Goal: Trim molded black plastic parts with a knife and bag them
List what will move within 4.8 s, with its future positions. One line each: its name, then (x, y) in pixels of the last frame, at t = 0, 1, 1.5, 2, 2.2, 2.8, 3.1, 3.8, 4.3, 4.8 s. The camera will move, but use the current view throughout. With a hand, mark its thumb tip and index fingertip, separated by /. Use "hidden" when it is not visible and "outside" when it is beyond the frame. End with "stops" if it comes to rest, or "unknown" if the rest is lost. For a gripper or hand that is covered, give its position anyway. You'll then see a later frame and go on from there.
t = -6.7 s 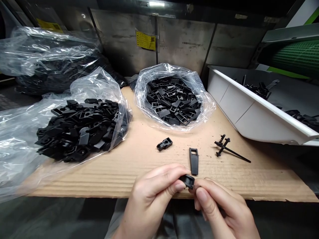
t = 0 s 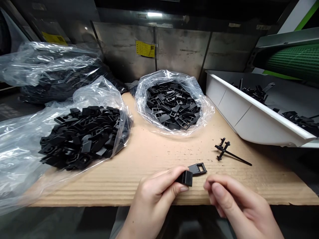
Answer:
black plastic hooked clip: (185, 178) (182, 178) (184, 188) (187, 189) (187, 188) (180, 183) (183, 186) (184, 189) (186, 192) (180, 184)
utility knife: hidden (213, 184) (204, 187) (194, 190) (194, 189) (195, 187) (195, 185) (193, 190) (195, 190) (197, 190)
left hand: (183, 184)/(195, 175) (183, 194)/(193, 175) (183, 194)/(193, 181) (186, 189)/(198, 189) (186, 188)/(197, 187) (184, 186)/(188, 172) (184, 189)/(195, 182) (181, 190)/(197, 186) (182, 195)/(199, 194) (184, 189)/(192, 185)
right hand: (207, 189)/(202, 194) (207, 188)/(200, 184) unknown

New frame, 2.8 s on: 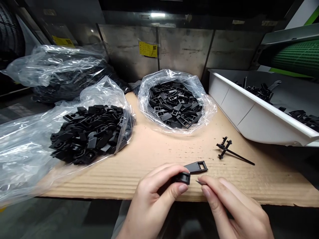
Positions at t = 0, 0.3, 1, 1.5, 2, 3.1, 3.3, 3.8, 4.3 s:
black plastic hooked clip: (180, 179) (183, 181) (184, 184) (186, 186) (180, 180) (184, 185) (185, 186) (189, 193) (186, 184)
utility knife: (195, 183) (195, 181) (194, 186) (196, 186) (198, 186) (205, 186) (201, 184) (197, 193) (205, 186)
left hand: (184, 182)/(189, 168) (184, 184)/(195, 177) (181, 185)/(197, 181) (182, 190)/(199, 189) (184, 185)/(192, 180) (175, 186)/(191, 177) (176, 187)/(190, 180) (179, 189)/(197, 184) (184, 189)/(191, 178)

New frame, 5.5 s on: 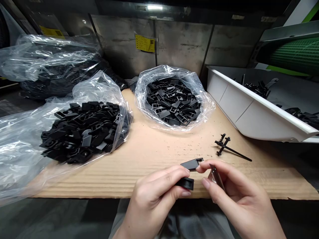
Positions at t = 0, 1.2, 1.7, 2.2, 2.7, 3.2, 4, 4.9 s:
flat black plastic lever with square hole: (192, 164) (192, 164) (192, 164) (192, 164) (196, 165) (189, 169) (189, 170) (191, 173)
utility knife: (216, 178) (192, 200) (206, 199) (219, 197) (234, 195) (216, 176) (220, 180) (224, 180)
left hand: (182, 188)/(194, 176) (176, 174)/(189, 181) (110, 139)/(108, 125) (113, 142)/(116, 128) (194, 170)/(201, 164) (188, 174)/(196, 165) (183, 173)/(194, 167) (187, 179)/(195, 166)
right hand: (204, 180)/(199, 170) (195, 206)/(186, 206) unknown

